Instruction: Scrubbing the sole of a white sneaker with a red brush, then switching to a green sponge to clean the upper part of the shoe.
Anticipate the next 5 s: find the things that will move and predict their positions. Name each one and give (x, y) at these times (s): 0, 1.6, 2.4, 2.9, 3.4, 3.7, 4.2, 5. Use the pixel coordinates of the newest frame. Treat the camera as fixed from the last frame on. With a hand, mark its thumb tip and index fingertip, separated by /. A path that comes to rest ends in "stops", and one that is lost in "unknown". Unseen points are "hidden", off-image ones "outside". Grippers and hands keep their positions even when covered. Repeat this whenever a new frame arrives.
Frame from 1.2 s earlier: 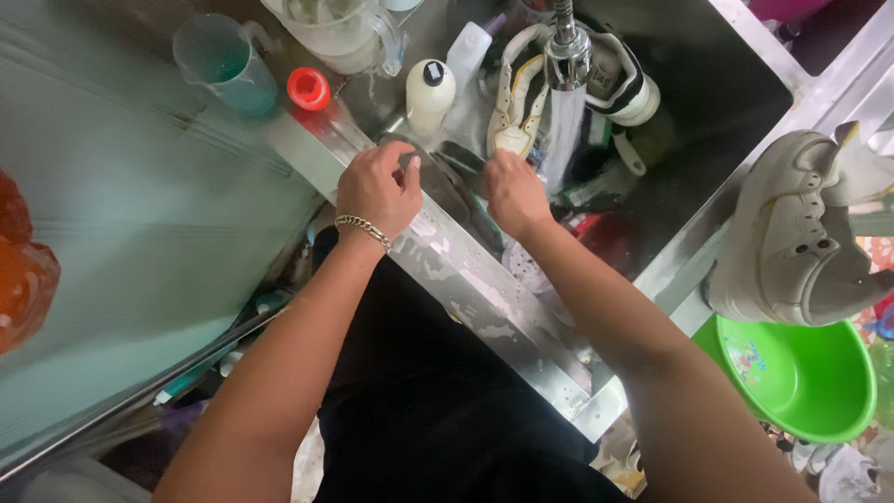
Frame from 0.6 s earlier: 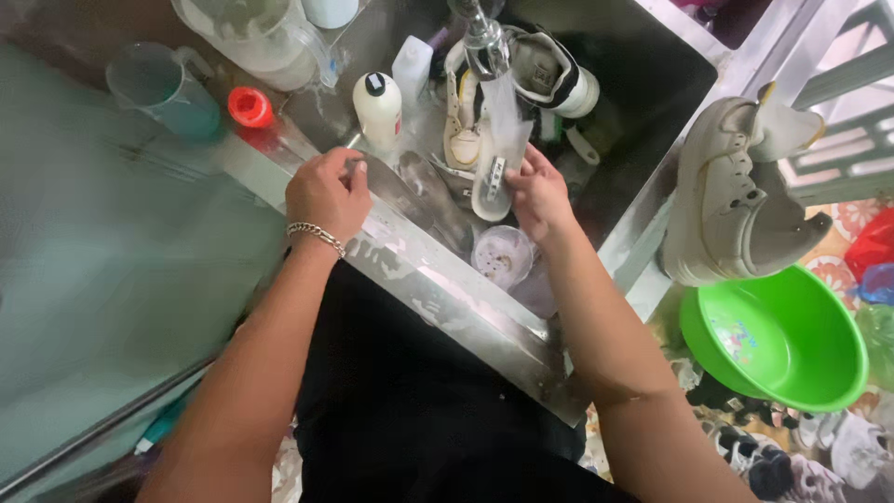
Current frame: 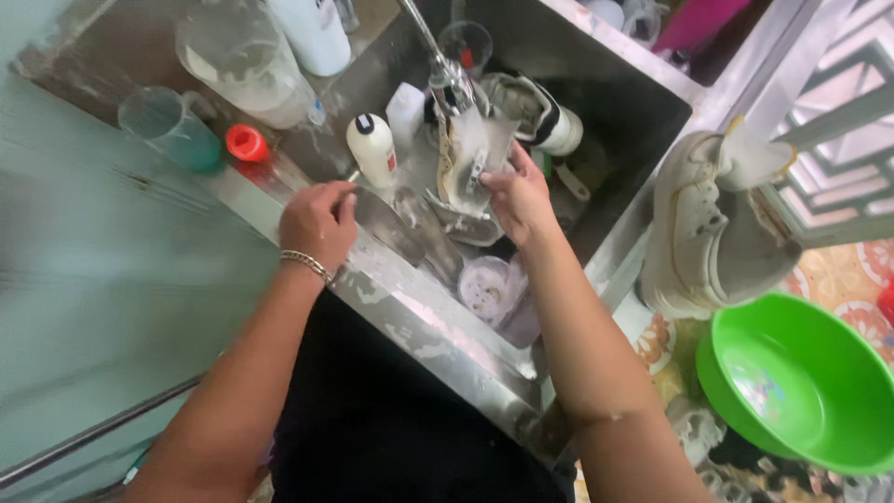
grey insole with label: (478, 165) (558, 153) (542, 159) (506, 192) (512, 184) (463, 194) (387, 211) (402, 213)
red scrub brush: (529, 254) (529, 254) (529, 254) (529, 254) (529, 254) (526, 254) (521, 253) (484, 262)
chrome flexible faucet head: (450, 87) (449, 87) (428, 110) stops
left hand: (355, 201)/(357, 192) (467, 72)/(488, 67) (476, 107)/(483, 124) (430, 55)/(413, 25) unknown
right hand: (478, 182)/(502, 134) (554, 174)/(588, 137) (533, 172)/(564, 134) (508, 187)/(527, 155) (526, 163)/(535, 151) (482, 173)/(480, 170) (523, 253)/(533, 251) (481, 262)/(495, 265)

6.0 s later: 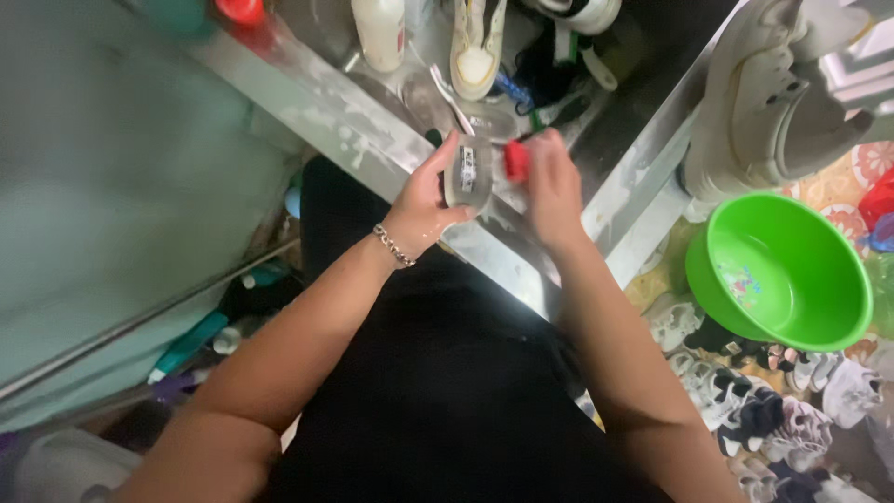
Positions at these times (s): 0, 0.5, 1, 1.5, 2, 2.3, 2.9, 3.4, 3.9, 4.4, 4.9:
grey insole with label: (467, 168) (451, 164) (440, 151) (437, 147) (441, 149) (443, 156) (444, 165) (444, 171) (435, 158) (435, 160) (442, 172)
red scrub brush: (518, 159) (479, 166) (459, 141) (444, 157) (441, 190) (453, 175) (460, 153) (444, 168) (429, 202) (429, 199) (455, 180)
left hand: (476, 215)/(456, 132) (479, 204)/(439, 134) (463, 193)/(423, 123) (431, 158)/(439, 129) (463, 190)/(424, 117) (463, 198)/(427, 125) (458, 204)/(425, 135) (466, 227)/(435, 146) (458, 229)/(444, 155) (466, 231)/(453, 165) (466, 226)/(437, 150)
right hand: (543, 147)/(524, 163) (474, 136)/(497, 161) (462, 123)/(474, 140) (441, 133)/(462, 155) (436, 153)/(460, 171) (444, 149)/(465, 170) (459, 131)/(469, 150) (444, 147)/(460, 167) (415, 168)/(440, 182) (428, 157)/(448, 172) (456, 159)/(473, 173)

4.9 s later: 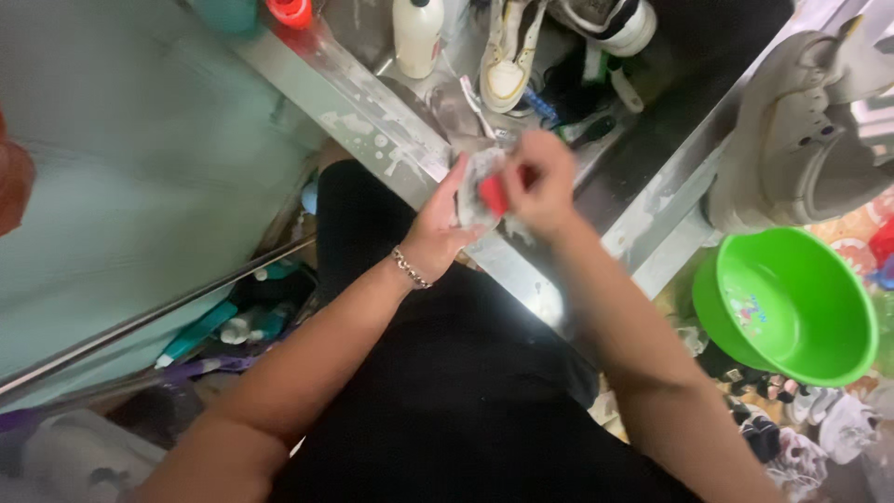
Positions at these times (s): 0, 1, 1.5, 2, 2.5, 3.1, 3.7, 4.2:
grey insole with label: (475, 179) (476, 186) (474, 183) (472, 155) (478, 163) (478, 172) (477, 188) (478, 183)
red scrub brush: (497, 191) (501, 179) (490, 176) (468, 209) (470, 224) (493, 204) (500, 168) (499, 164)
right hand: (494, 168)/(508, 183) (498, 158)/(505, 177) (487, 152)/(500, 172) (461, 168)/(479, 186) (485, 174)/(495, 194) (492, 179)/(504, 200) (490, 144)/(502, 163) (496, 143)/(505, 165)

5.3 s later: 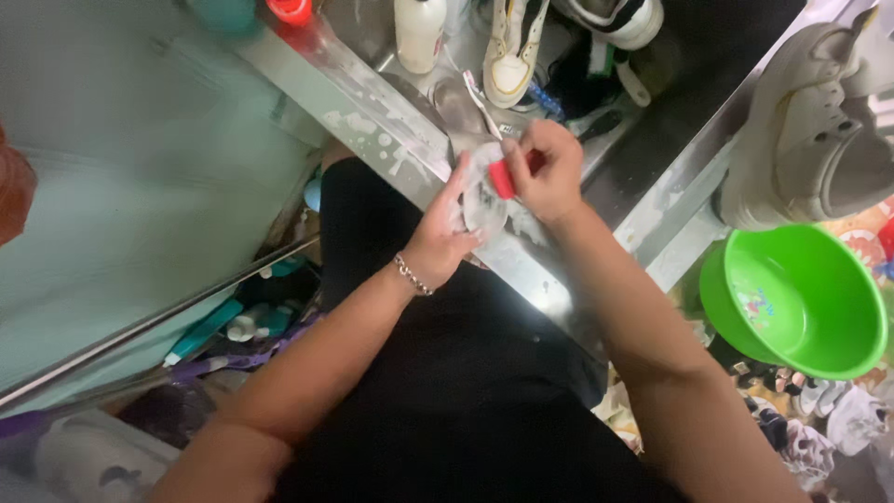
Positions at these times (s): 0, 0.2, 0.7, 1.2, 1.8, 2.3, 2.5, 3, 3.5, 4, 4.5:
grey insole with label: (481, 189) (478, 178) (479, 176) (479, 174) (481, 187) (479, 177) (478, 182) (477, 181) (475, 180) (473, 162) (470, 161)
red scrub brush: (506, 176) (493, 208) (490, 220) (482, 221) (509, 186) (498, 201) (486, 232) (483, 231) (480, 232) (466, 238) (458, 237)
left hand: (483, 240)/(462, 156) (488, 245)/(461, 156) (490, 245)/(459, 155) (462, 198)/(471, 162) (488, 245)/(462, 160) (492, 242)/(464, 159) (480, 241)/(468, 156) (478, 242)/(465, 157) (482, 233)/(468, 161) (475, 225)/(471, 161) (486, 251)/(473, 171)
right hand: (497, 152)/(505, 174) (491, 181)/(498, 202) (485, 191)/(500, 210) (471, 190)/(490, 208) (503, 166)/(512, 190) (496, 178)/(512, 200) (477, 204)/(493, 220) (472, 198)/(492, 214) (468, 199)/(488, 215) (452, 202)/(474, 213) (464, 187)/(480, 205)

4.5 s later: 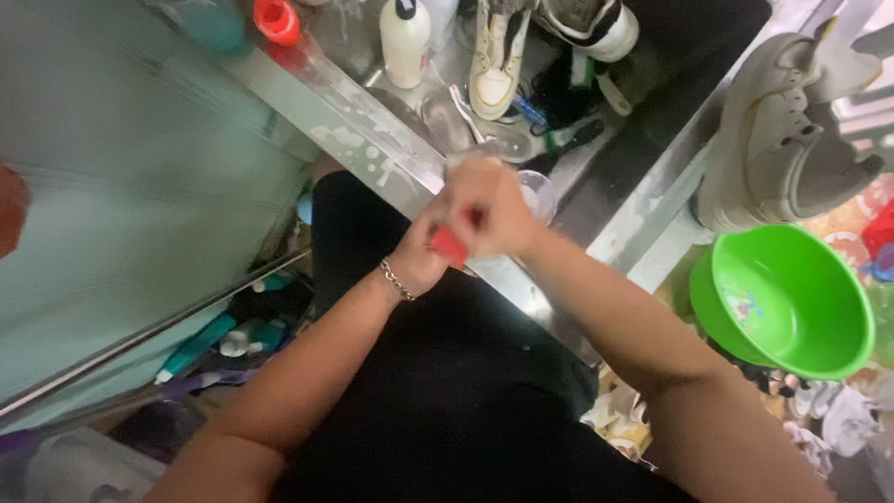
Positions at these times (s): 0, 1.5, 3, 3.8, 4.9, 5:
grey insole with label: (461, 170) (439, 198) (487, 187) (481, 193) (572, 268) (564, 271)
red scrub brush: (451, 243) (529, 206) (601, 162) (569, 143) (667, 225) (604, 251)
left hand: (479, 257)/(464, 180) (430, 236)/(423, 183) (446, 175)/(418, 137) (472, 221)/(485, 174) (578, 288)/(617, 213) (579, 289)/(616, 213)
right hand: (455, 195)/(471, 212) (520, 207)/(527, 202) (556, 210)/(564, 175) (523, 169)/(549, 150) (630, 248)/(637, 241) (603, 259)/(609, 254)

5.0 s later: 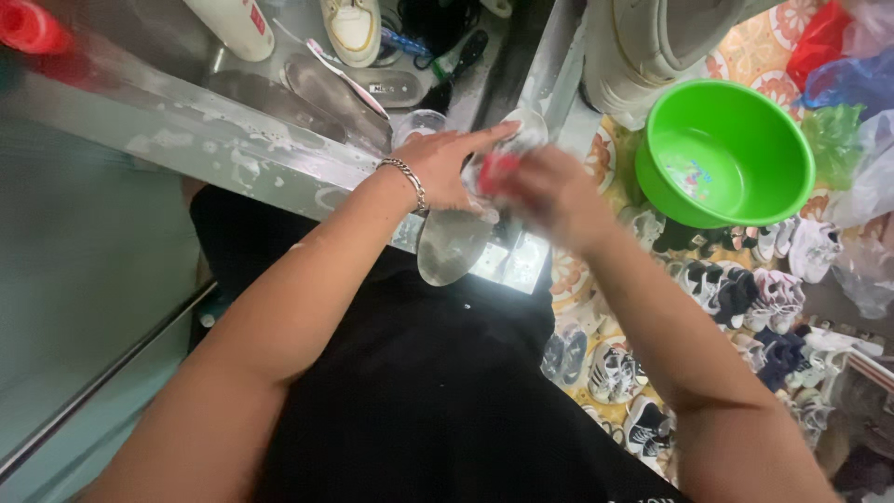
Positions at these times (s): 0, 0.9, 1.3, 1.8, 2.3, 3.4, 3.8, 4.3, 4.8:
red scrub brush: (499, 173) (498, 175) (537, 127) (544, 126) (519, 141) (537, 127) (505, 163) (523, 130) (545, 121)
right hand: (500, 182)/(505, 175) (500, 197)/(504, 185) (512, 164)/(517, 149) (516, 166)/(519, 158) (502, 175)/(508, 165) (514, 167)/(517, 160) (505, 181)/(509, 173) (514, 165)/(517, 151) (516, 165)/(519, 160)

